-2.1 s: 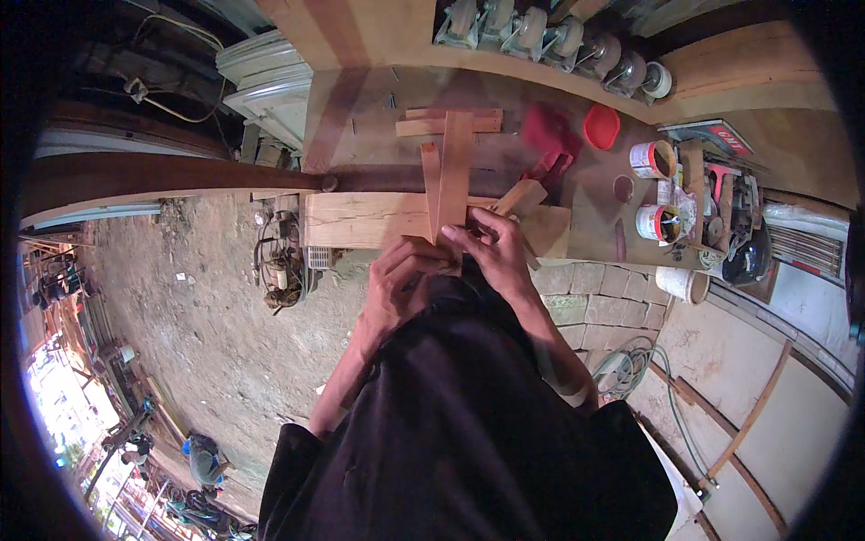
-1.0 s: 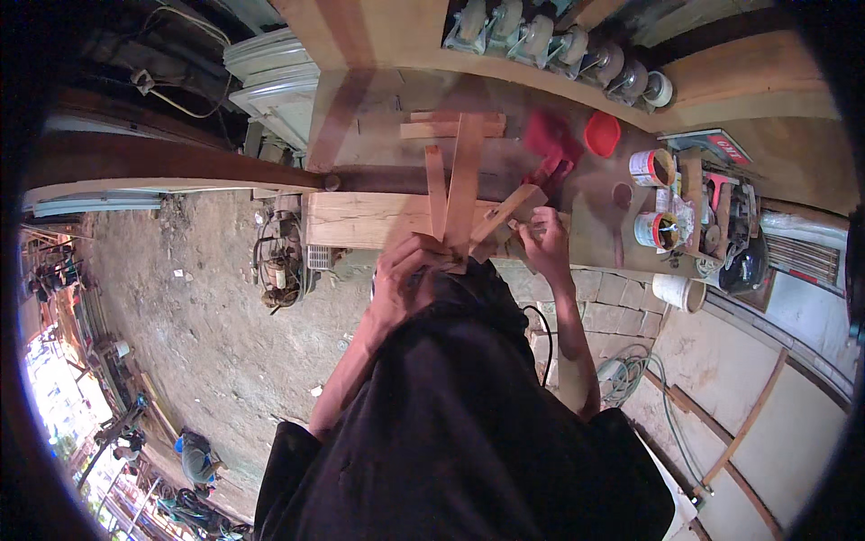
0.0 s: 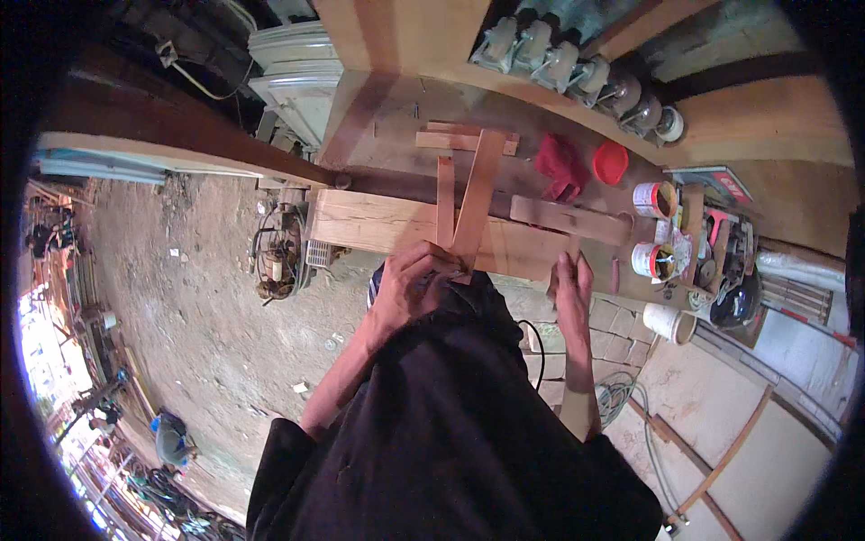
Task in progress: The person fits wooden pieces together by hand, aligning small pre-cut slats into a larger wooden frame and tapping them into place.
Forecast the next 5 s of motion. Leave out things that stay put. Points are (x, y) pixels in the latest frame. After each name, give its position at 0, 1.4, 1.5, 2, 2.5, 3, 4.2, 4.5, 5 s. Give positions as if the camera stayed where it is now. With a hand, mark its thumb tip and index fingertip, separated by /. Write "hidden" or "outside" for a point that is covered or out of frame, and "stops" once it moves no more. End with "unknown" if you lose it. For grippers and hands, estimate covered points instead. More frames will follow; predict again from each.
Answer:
wooden mallet: (569, 225) (551, 303) (532, 299) (544, 301) (542, 313) (529, 300) (517, 308) (598, 339) (550, 329)
right hand: (559, 257)/(553, 259) (530, 360)/(532, 339) (528, 357)/(527, 339) (529, 356)/(526, 339) (530, 359)/(524, 345) (523, 367)/(525, 344) (525, 366)/(526, 352) (536, 359)/(544, 341) (537, 370)/(539, 354)

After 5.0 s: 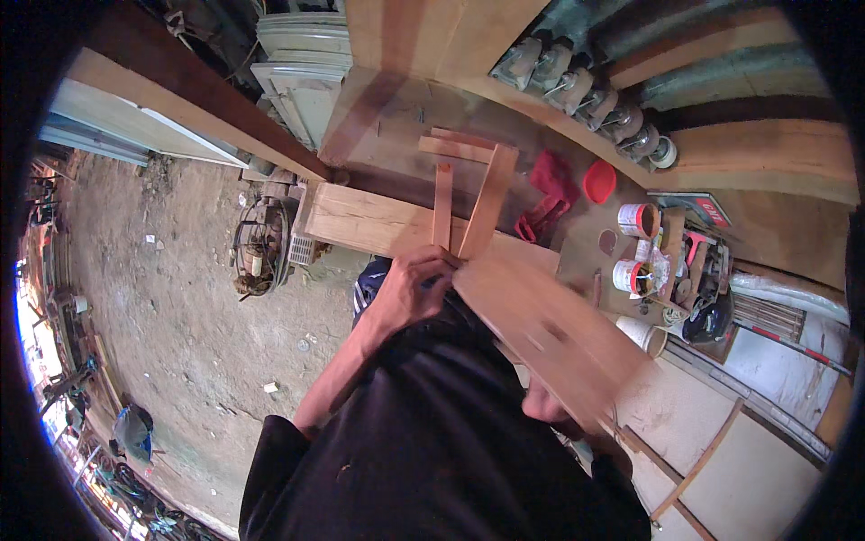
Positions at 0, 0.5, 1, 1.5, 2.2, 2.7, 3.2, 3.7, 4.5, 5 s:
wooden mallet: (554, 333) (528, 305) (566, 282) (561, 276) (539, 204) (594, 242) (525, 233) (529, 240) (532, 251) (523, 263)
wooden slat frame: (465, 214) (459, 215) (462, 218) (463, 216) (453, 218) (468, 259) (466, 261) (464, 263) (472, 265) (474, 275)
left hand: (444, 283)/(457, 275) (445, 282)/(452, 277) (452, 294)/(463, 275) (446, 278)/(463, 253) (462, 285)/(439, 226) (391, 241)/(442, 214) (448, 270)/(447, 229) (438, 266)/(433, 231) (444, 266)/(434, 240) (434, 271)/(434, 249)
right hand: (539, 371)/(540, 356) (525, 361)/(524, 343) (556, 329)/(550, 318) (549, 323)/(543, 314) (498, 231)/(510, 229) (550, 279)/(559, 277) (504, 272)/(508, 276) (537, 278)/(518, 272) (528, 292)/(514, 284) (527, 302)/(515, 288)

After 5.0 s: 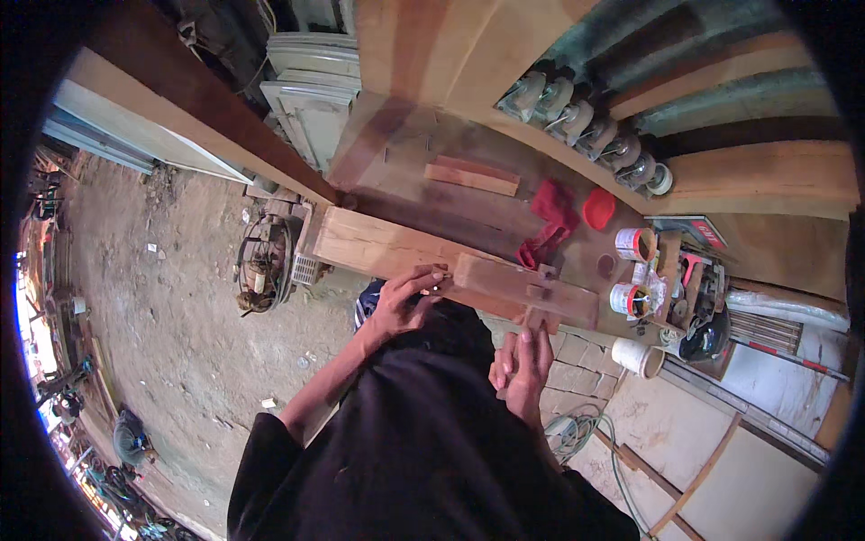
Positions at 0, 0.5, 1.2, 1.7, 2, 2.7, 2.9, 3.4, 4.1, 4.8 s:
wooden mallet: (528, 291) (551, 295) (546, 296) (543, 292) (516, 292) (565, 280) (569, 284) (555, 298) (532, 315) (564, 308)
wooden slat frame: (480, 300) (483, 295) (479, 294) (480, 291) (487, 264) (496, 292) (497, 299) (484, 314) (448, 284) (460, 297)
left hand: (442, 296)/(443, 274) (438, 294)/(445, 273) (440, 291)/(448, 272) (438, 287)/(442, 274) (433, 286)/(432, 274) (457, 292)/(455, 259) (448, 296)/(449, 286) (448, 313)/(455, 305) (445, 302)/(451, 299) (448, 305)/(457, 297)
right hand: (531, 327)/(520, 314) (540, 331)/(528, 325) (537, 332)/(527, 324) (534, 329)/(525, 314) (524, 327)/(514, 315) (558, 319)/(545, 308) (562, 321)/(550, 307) (549, 340)/(554, 320) (532, 360)/(530, 343) (553, 359)/(555, 335)

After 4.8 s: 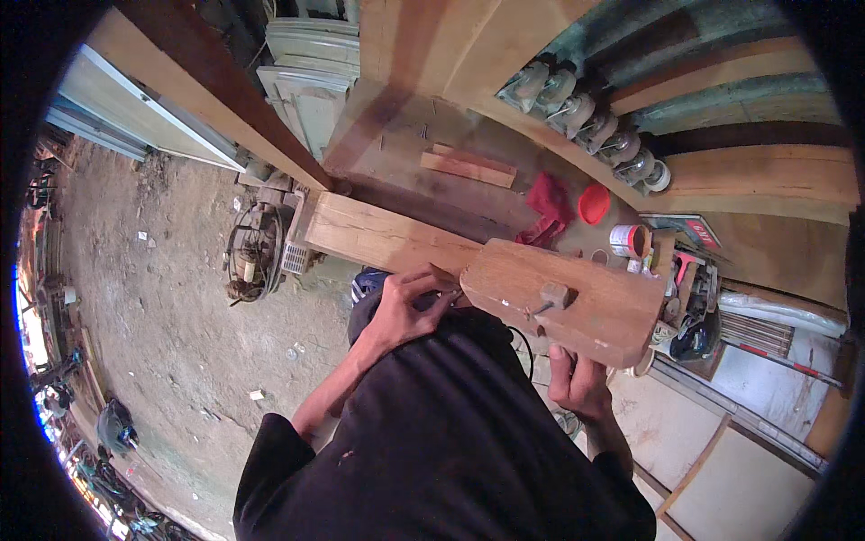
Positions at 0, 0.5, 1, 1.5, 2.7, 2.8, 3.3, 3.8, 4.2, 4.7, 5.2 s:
wooden mallet: (562, 300) (570, 285) (538, 297) (524, 290) (495, 230) (490, 232) (481, 235) (506, 233) (497, 237) (500, 237) (489, 243)
wooden slat frame: (456, 288) (464, 286) (441, 270) (443, 273) (488, 281) (481, 280) (530, 284) (481, 284) (482, 283) (471, 287) (460, 289)
left hand: (444, 295)/(453, 287) (443, 297)/(453, 277) (446, 295)/(446, 284) (445, 295)/(447, 288) (444, 281)/(445, 257) (443, 279)/(442, 255) (445, 279)/(442, 259) (446, 280)/(444, 259) (442, 286)/(447, 278) stops
right hand: (550, 352)/(553, 328) (560, 334)/(568, 303) (535, 344)/(533, 322) (530, 349)/(527, 337) (467, 287)/(487, 264) (451, 292)/(481, 255) (451, 286)/(464, 269) (471, 275)/(484, 269) (470, 277)/(484, 278) (473, 275)/(481, 279) (463, 284)/(471, 277)

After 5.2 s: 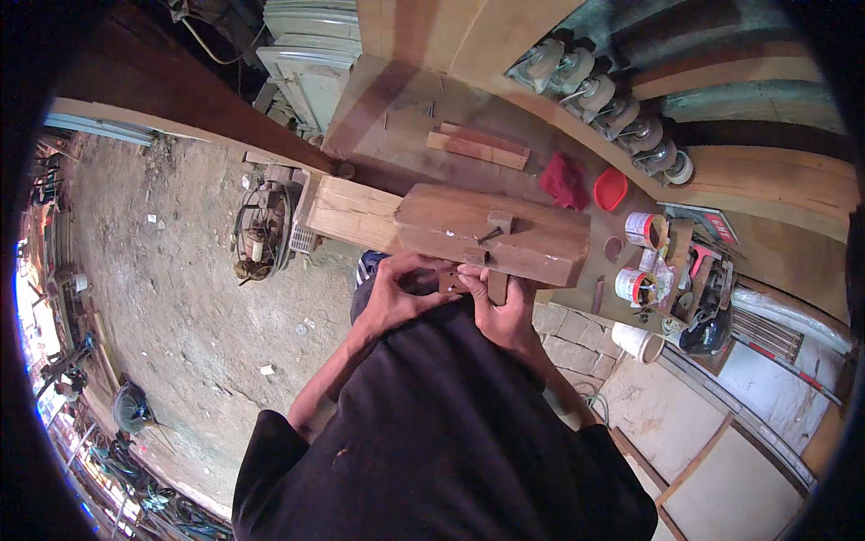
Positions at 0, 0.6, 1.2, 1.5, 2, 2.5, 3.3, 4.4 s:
wooden mallet: (493, 235) (496, 236) (452, 245) (462, 233) (505, 220) (502, 225) (508, 229) (473, 226)
wooden slat frame: (462, 281) (463, 282) (541, 279) (541, 273) (477, 274) (479, 276) (479, 281) (541, 298)
left hand: (452, 297)/(448, 267) (449, 298)/(448, 265) (453, 291)/(435, 246) (452, 293)/(447, 265) (454, 291)/(448, 261) (453, 291)/(451, 252) (450, 294)/(453, 260) (443, 290)/(444, 260)
right hand: (465, 278)/(474, 271) (470, 276)/(476, 267) (456, 290)/(458, 271) (452, 280)/(462, 259) (483, 260)/(494, 261) (483, 261)/(494, 259) (485, 265)/(498, 265) (454, 278)/(471, 251)

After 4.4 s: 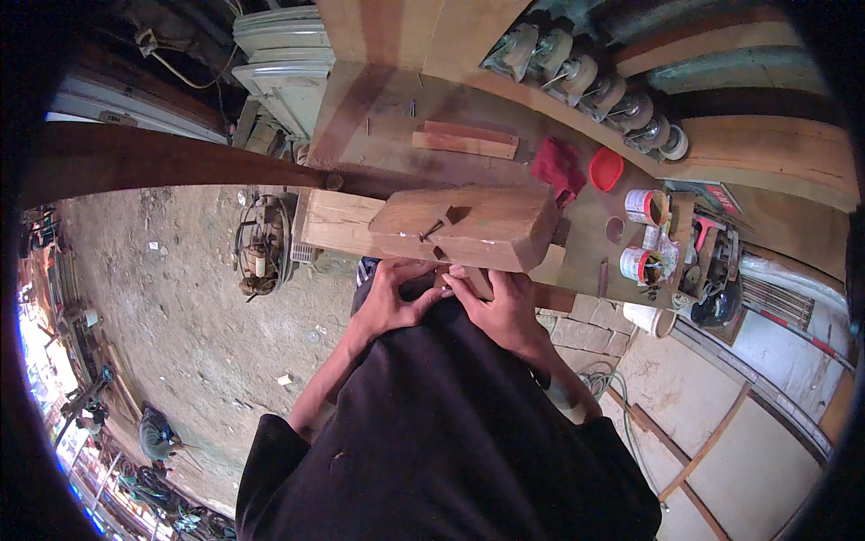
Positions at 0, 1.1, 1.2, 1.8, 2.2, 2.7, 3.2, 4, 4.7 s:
wooden mallet: (464, 229) (470, 216) (471, 216) (498, 225) (535, 252) (545, 276) (545, 286) (532, 289) (526, 293)
wooden slat frame: (541, 293) (540, 284) (540, 284) (474, 277) (489, 285) (464, 287) (453, 285) (441, 262) hidden
left hand: (441, 294)/(439, 264) (441, 286)/(449, 269) (443, 285)/(449, 270) (432, 279)/(445, 268) (441, 280)/(448, 273) stops
right hand: (450, 283)/(463, 254) (443, 285)/(473, 245) (444, 285)/(473, 245) (485, 279)/(497, 261) (528, 305)/(533, 282) (534, 325)/(538, 308) (531, 340)/(530, 323) (538, 346)/(534, 332) (537, 345)/(534, 332)

